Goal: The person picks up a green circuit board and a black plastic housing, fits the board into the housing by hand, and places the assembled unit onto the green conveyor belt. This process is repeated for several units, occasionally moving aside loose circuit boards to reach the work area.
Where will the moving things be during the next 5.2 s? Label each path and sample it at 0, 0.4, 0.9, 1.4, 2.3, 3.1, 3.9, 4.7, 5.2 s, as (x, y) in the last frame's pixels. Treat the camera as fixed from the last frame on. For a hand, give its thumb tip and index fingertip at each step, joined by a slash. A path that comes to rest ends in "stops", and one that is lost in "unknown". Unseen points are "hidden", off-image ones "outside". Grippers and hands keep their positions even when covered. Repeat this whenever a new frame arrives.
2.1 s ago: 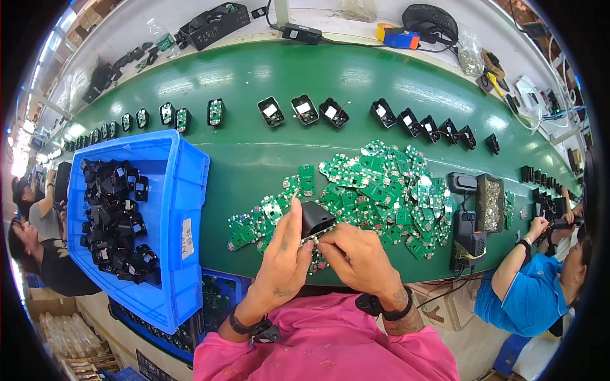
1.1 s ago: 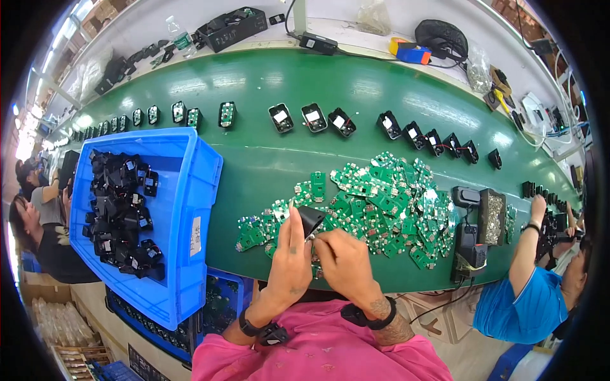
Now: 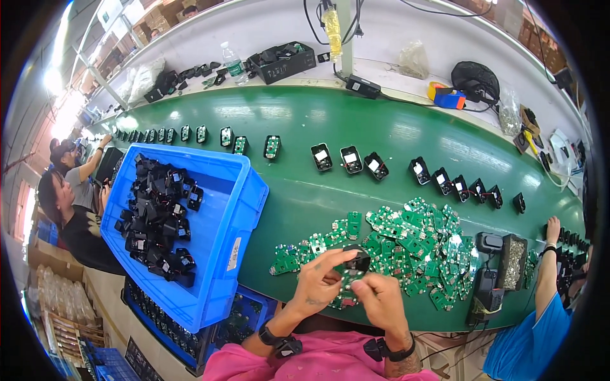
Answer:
black plastic housing: (356, 259) (368, 262) (373, 263) (367, 265) (297, 148) (291, 153) stops
green circuit board: (352, 277) (362, 276) (372, 265) (367, 266) (297, 147) (291, 152) stops
black plastic housing: (321, 157) (321, 157) (321, 157) (321, 157) (321, 157) (333, 203) (346, 288) (347, 283) (361, 282)
green circuit board: hidden hidden hidden hidden hidden hidden (360, 268) (353, 280) (357, 288)
left hand: (346, 281)/(353, 252) (346, 275)/(357, 253) (353, 277)/(358, 252) (352, 267)/(354, 251) (291, 147)/(288, 136) (340, 213)/(329, 183) (356, 272)/(354, 286) (339, 281)/(355, 261) (344, 289)/(358, 258)
right hand: (358, 281)/(361, 289) (361, 283)/(364, 292) (368, 272)/(375, 286) (364, 271)/(366, 247) (350, 288)/(356, 272) (364, 231)/(362, 208) (371, 277)/(371, 270) (371, 297)/(366, 289) (375, 302)/(372, 292)

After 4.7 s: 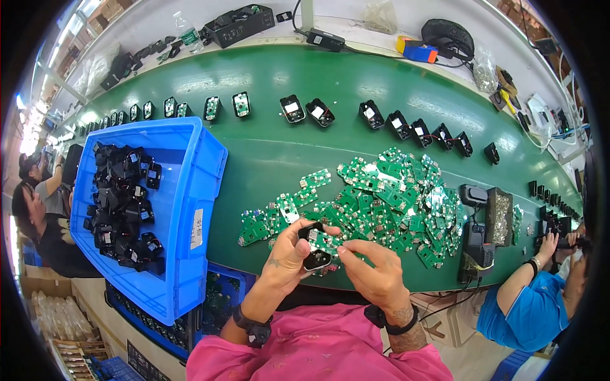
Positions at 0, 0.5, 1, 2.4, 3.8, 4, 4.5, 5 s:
black plastic housing: (315, 247) (330, 244) (331, 243) (336, 246) (331, 227) (334, 221) (343, 229) (341, 228)
green circuit board: (325, 243) (332, 252) (332, 250) (336, 257) (334, 244) (337, 242) (343, 235) (340, 229)
left hand: (307, 245)/(326, 221) (316, 255)/(328, 218) (326, 260)/(330, 221) (327, 270)/(337, 228) (331, 249)/(334, 212) (325, 243)/(336, 212) (328, 247)/(329, 211) (330, 237)/(335, 211)
right hand: (349, 260)/(341, 252) (354, 266)/(349, 255) (347, 261)/(339, 248) (341, 265)/(343, 264) (343, 252)/(347, 255) (341, 254)/(343, 258) (347, 242)/(352, 251) (344, 234)/(347, 210)

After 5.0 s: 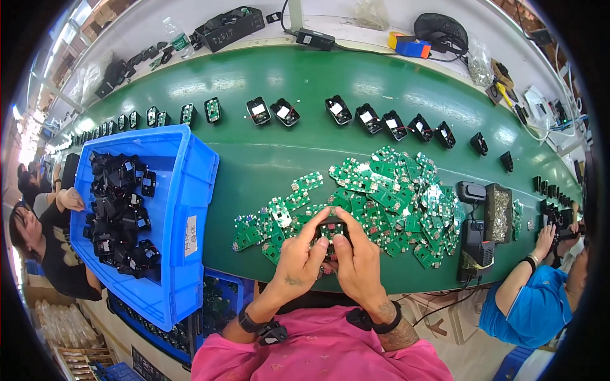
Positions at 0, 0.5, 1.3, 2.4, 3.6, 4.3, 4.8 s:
black plastic housing: (331, 232) (331, 223) (341, 256) (325, 150) (265, 103) stops
green circuit board: (331, 233) (331, 224) hidden (326, 151) (265, 102) stops
black plastic housing: (284, 112) (284, 112) (284, 112) (284, 112) (221, 207) (285, 229) (297, 230)
left hand: (321, 241)/(326, 214) (322, 226)/(326, 194) (330, 251)/(334, 219) (320, 181)/(323, 139) (258, 224)/(231, 192) (321, 246)/(311, 219) (328, 242)/(304, 196)
right hand: (335, 238)/(338, 213) (337, 222)/(338, 202) (338, 253)/(350, 219) (343, 237)/(364, 184) (299, 229)/(283, 204) (340, 217)/(335, 215) (331, 232)/(332, 211)

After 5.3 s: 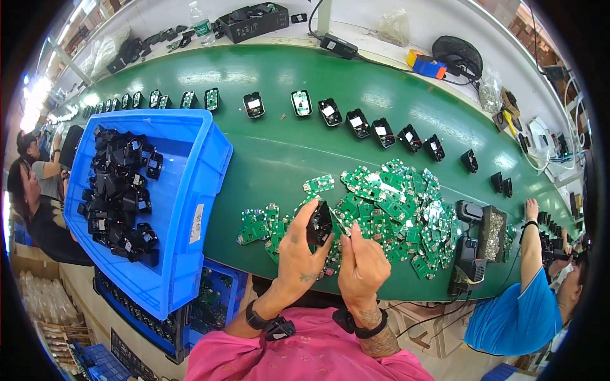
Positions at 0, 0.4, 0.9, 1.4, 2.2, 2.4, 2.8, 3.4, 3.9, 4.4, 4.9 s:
black plastic housing: (319, 224) (338, 223) (328, 230) (334, 239) (332, 220) (333, 219) (338, 225) (337, 225) (331, 224) (332, 227) (333, 230)
green circuit board: (339, 222) (349, 229) (336, 235) (332, 239) (335, 233) (334, 234) (339, 238) hidden hidden hidden hidden
left hand: (333, 237)/(311, 201) (341, 255)/(327, 204) (323, 239)/(322, 204) (328, 246)/(327, 212) (328, 238)/(319, 202) (325, 239)/(321, 203) (327, 245)/(333, 214) (329, 246)/(343, 215) (326, 246)/(332, 213) (328, 246)/(328, 213) (327, 252)/(334, 221)
right hand: (344, 240)/(352, 227) (340, 245)/(349, 237) (344, 249)/(346, 237) (345, 241)/(345, 232) (344, 241)/(346, 237) (344, 248)/(347, 246) (341, 252)/(344, 252) (339, 249)/(342, 247) (337, 248)/(338, 249) (337, 251)/(337, 247) (337, 252)/(340, 254)

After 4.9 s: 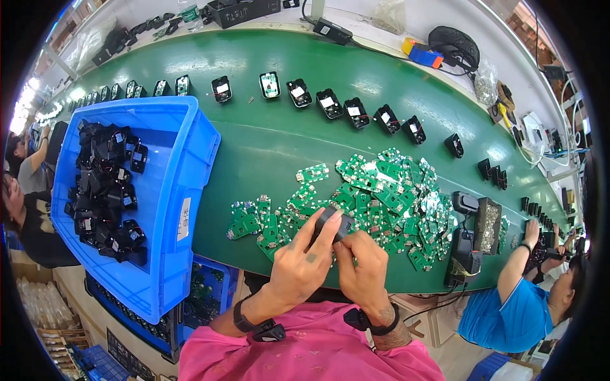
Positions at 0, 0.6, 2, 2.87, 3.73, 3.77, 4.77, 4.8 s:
black plastic housing: (334, 224) (323, 223) (338, 214) (340, 219) (242, 85) (240, 84) (234, 81) (234, 81)
green circuit board: hidden (329, 233) hidden (340, 220) (242, 83) (240, 82) (234, 80) (234, 80)
black plastic housing: (298, 92) (298, 92) (298, 92) (298, 92) (298, 92) (298, 92) (281, 150) (281, 150)
left hand: (325, 245)/(335, 214) (320, 244)/(317, 209) (318, 227)/(315, 192) (327, 222)/(328, 206) (237, 95)/(230, 77) (235, 92)/(228, 74) (277, 173)/(267, 131) (281, 174)/(264, 131)
right hand: (336, 246)/(340, 247) (337, 230)/(336, 233) (331, 238)/(333, 241) (340, 225)/(344, 203) (322, 257)/(324, 249) (321, 259)/(324, 252) (316, 245)/(325, 222) (314, 243)/(323, 219)

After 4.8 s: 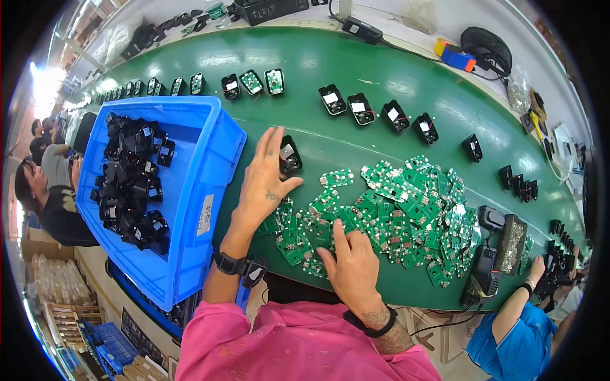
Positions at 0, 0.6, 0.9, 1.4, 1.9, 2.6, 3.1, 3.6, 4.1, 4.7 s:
black plastic housing: (289, 155) (280, 172) (303, 218) (328, 222) (311, 221) (347, 224) (349, 234) (361, 241) (359, 236) (365, 242)
green circuit board: hidden (326, 225) (370, 219) (344, 225) (312, 221) (345, 235) (341, 243) (353, 248) (359, 245) (362, 253)
left hand: (293, 179)/(277, 135) (287, 194)/(281, 149) (296, 225)/(312, 206) (330, 231)/(332, 226) (317, 230)/(305, 193) (336, 244)/(341, 205) (339, 243)/(346, 214) (350, 253)/(358, 219) (349, 250)/(356, 215) (350, 261)/(372, 227)
right hand: (324, 253)/(334, 229) (326, 241)/(328, 220) (369, 220)/(370, 213) (341, 241)/(346, 224) (326, 248)/(329, 216) (352, 253)/(356, 239) (349, 252)/(350, 250) (361, 256)/(358, 245) (368, 255)/(368, 249) (366, 265)/(369, 263)

